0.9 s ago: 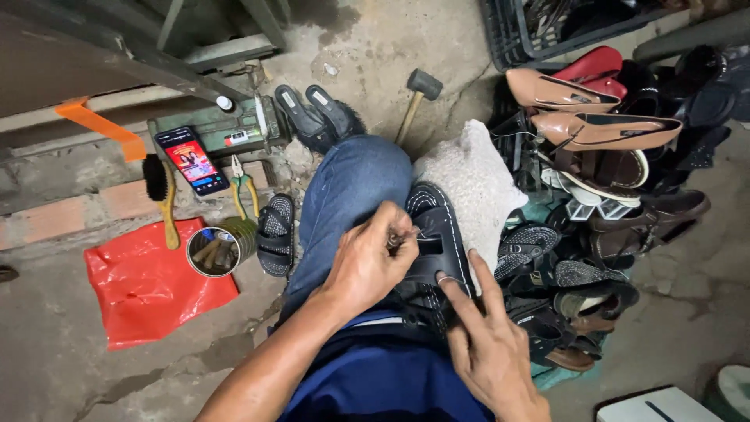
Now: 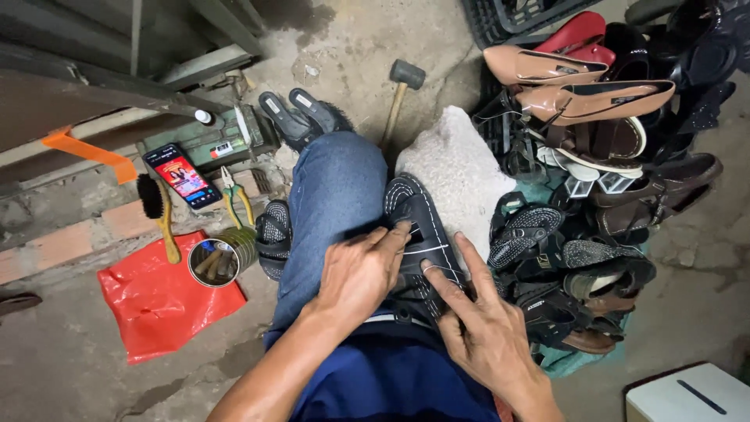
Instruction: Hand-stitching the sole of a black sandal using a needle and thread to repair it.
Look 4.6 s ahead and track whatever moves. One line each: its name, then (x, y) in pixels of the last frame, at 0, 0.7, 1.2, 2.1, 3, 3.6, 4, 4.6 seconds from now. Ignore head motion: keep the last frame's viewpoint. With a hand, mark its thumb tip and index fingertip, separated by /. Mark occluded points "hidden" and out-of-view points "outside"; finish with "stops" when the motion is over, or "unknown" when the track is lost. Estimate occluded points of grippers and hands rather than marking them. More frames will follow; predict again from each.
black sandal with white stitching: (424, 244) (401, 273) (404, 280) (406, 284) (468, 265) (468, 263) (472, 269) (425, 281)
stitching awl needle: (407, 233) (373, 249) (358, 266) (364, 264) (422, 274) (422, 272) (425, 268) (362, 257)
white thread: (427, 249) (384, 247) (486, 266) hidden (440, 258) (440, 258) (440, 258) hidden
left hand: (401, 244)/(410, 225) (368, 257)/(366, 255) (359, 275)/(354, 276) (365, 275)/(358, 273) (408, 308)/(424, 266) (414, 293)/(431, 261) (415, 285)/(422, 258) (385, 255)/(398, 245)
right hand: (458, 309)/(428, 268) (420, 341)/(404, 286) (558, 284)/(545, 306) (412, 372)/(433, 299) (544, 283)/(523, 278) (545, 281)/(524, 283) (502, 307)/(506, 258) (426, 335)/(452, 276)

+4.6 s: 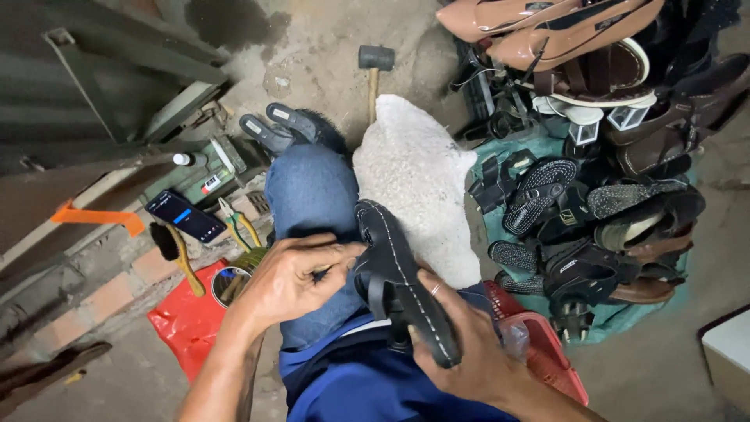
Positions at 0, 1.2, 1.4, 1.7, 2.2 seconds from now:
black sandal with white stitching: (398, 281) (376, 295) (377, 296) (375, 295) (376, 290)
stitching awl needle: (328, 271) hidden hidden hidden (394, 259)
left hand: (350, 263)/(365, 249) (345, 302)/(350, 266) (331, 298)/(345, 272) (332, 296)/(346, 267) (357, 293)/(325, 261)
right hand: (413, 334)/(428, 270) (407, 272)/(407, 271) (430, 297)/(419, 296) (401, 272)/(391, 253) (405, 267)/(397, 238)

